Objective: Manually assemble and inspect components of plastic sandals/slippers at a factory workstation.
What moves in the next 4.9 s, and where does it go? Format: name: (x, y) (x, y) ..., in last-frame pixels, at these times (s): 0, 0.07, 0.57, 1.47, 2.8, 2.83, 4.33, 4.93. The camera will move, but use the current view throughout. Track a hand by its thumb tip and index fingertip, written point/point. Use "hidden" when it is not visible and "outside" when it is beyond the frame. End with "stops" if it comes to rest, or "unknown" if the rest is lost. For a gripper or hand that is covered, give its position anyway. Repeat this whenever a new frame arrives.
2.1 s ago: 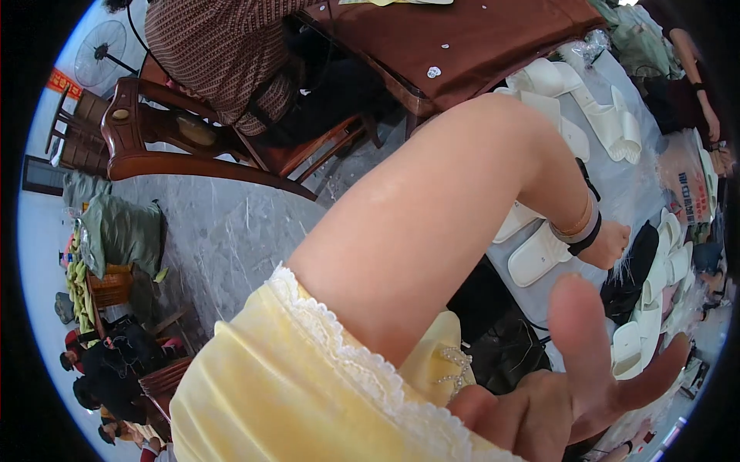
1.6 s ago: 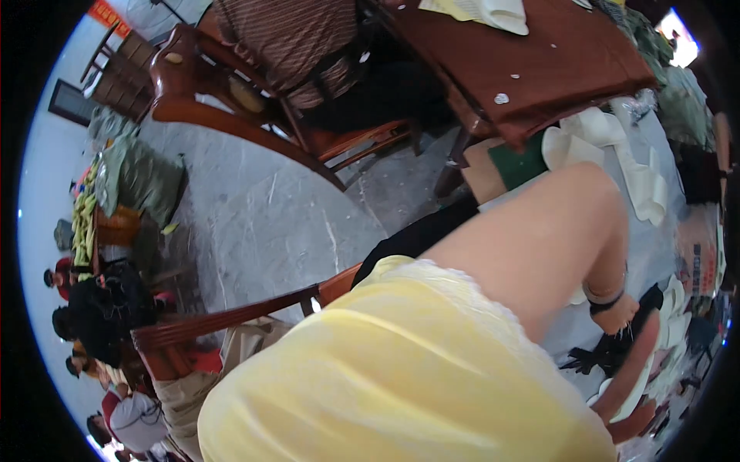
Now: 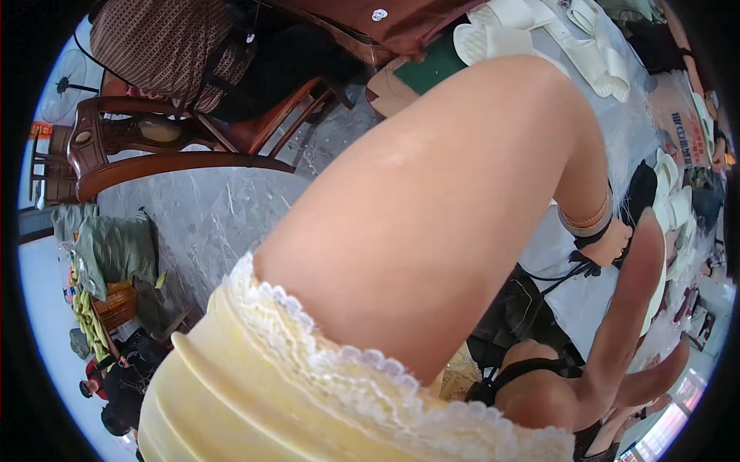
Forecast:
thin clear plastic tie: hidden hidden hidden hidden (552, 229) (552, 230) (493, 245) (401, 209)
left hand: (593, 247)/(595, 244) (592, 246)/(594, 243) (591, 249)/(593, 246) (474, 183)/(487, 156) (549, 229)/(544, 228) (553, 227)/(546, 229) (486, 250)/(473, 248) (374, 200)/(376, 204)
right hand: (536, 375)/(439, 250) (534, 375)/(440, 247) (502, 395)/(432, 255) (614, 398)/(622, 391) (553, 241)/(542, 246) (553, 240)/(542, 244) (584, 198)/(579, 203) (607, 204)/(597, 207)

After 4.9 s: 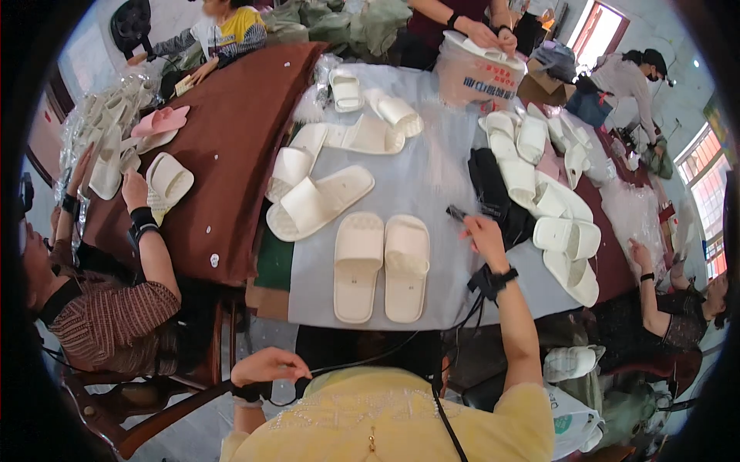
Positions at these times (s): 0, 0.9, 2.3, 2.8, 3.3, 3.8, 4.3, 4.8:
cream slide slipper: (357, 266) (357, 266) (357, 266) (357, 266) (357, 266) (357, 266) (356, 272) (350, 295)
thin clear plastic tie: (324, 368) (303, 345) (307, 354) (331, 343) (333, 339) (340, 327) (340, 295) (347, 281)
left hand: (302, 376)/(307, 377) (272, 370)/(276, 373) (284, 375)/(288, 375) (318, 359)/(323, 359) (320, 349)/(326, 348) (323, 328)/(334, 324) (329, 301)/(334, 297) (336, 296)/(342, 287)
right hand: (467, 222)/(463, 231) (455, 260)/(446, 265) (453, 259)/(445, 266) (416, 221)/(424, 222) (391, 225)/(407, 223) (398, 199)/(396, 202) (357, 238)/(356, 233) (368, 253)/(369, 253)

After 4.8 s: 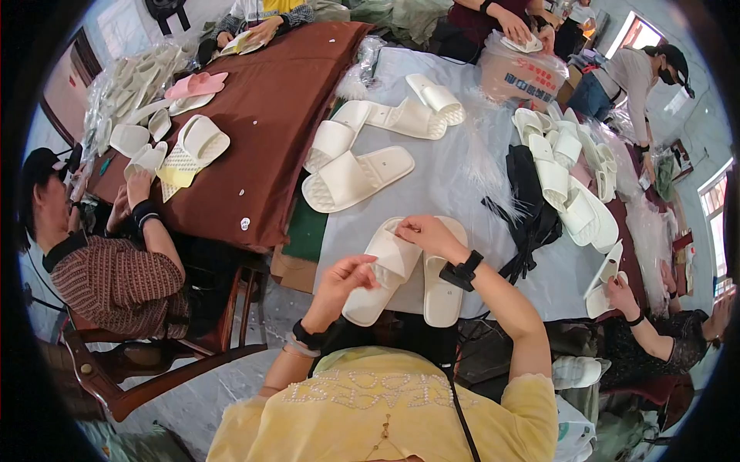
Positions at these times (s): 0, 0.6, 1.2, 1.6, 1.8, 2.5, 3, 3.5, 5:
cream slide slipper: (380, 270) (383, 268) (391, 267) (391, 267) (404, 275) stops
thin clear plastic tie: (380, 255) hidden hidden hidden (425, 231) (429, 216) (425, 218) stops
left hand: (367, 269)/(374, 262) (392, 262)/(395, 265) (394, 254)/(398, 252) (388, 264)/(391, 262) (402, 266)/(402, 265) (410, 209)/(414, 215) (418, 214)/(421, 212) (420, 227)/(419, 226) (420, 226)/(418, 226)
right hand: (401, 231)/(401, 232) (399, 240)/(398, 240) (397, 241)/(393, 245) (408, 222)/(408, 223) (436, 211)/(433, 207) (462, 213)/(454, 209) (436, 219)/(434, 217) (432, 225)/(431, 221) (430, 227)/(429, 224)

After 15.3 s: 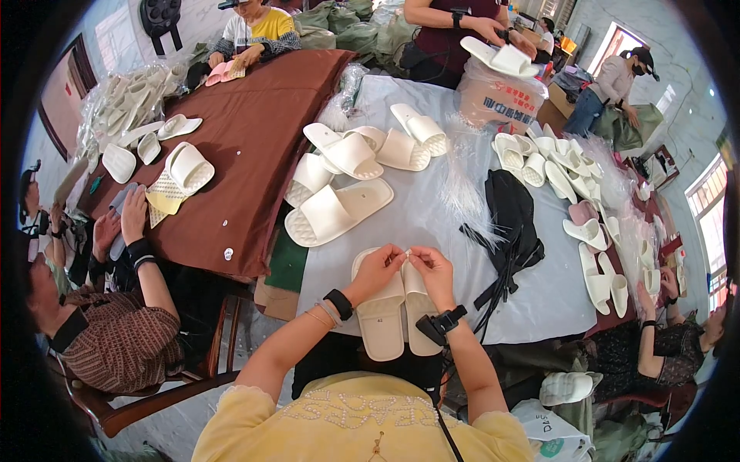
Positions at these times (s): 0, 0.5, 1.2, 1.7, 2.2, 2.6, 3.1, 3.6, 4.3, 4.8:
cream slide slipper: (421, 305) (421, 305) (421, 305) (421, 305) (421, 305) (421, 305) (421, 305) (421, 305) (421, 305) (427, 332)
left hand: (404, 258)/(402, 258) (404, 259)/(403, 258) (398, 259)/(398, 258) (396, 258)/(396, 257) (395, 259)/(394, 259) (396, 259)/(394, 259) (399, 258)/(398, 257) (394, 257)/(393, 256) (350, 315)/(340, 291) (354, 325)/(362, 301)
right hand: (413, 258)/(414, 251) (413, 259)/(413, 252) (410, 257)/(412, 254) (408, 258)/(409, 253) (407, 260)/(408, 256) (404, 261)/(406, 258) (409, 257)/(410, 255) (404, 256)/(406, 252) (375, 298)/(383, 282) (382, 309)/(384, 281)

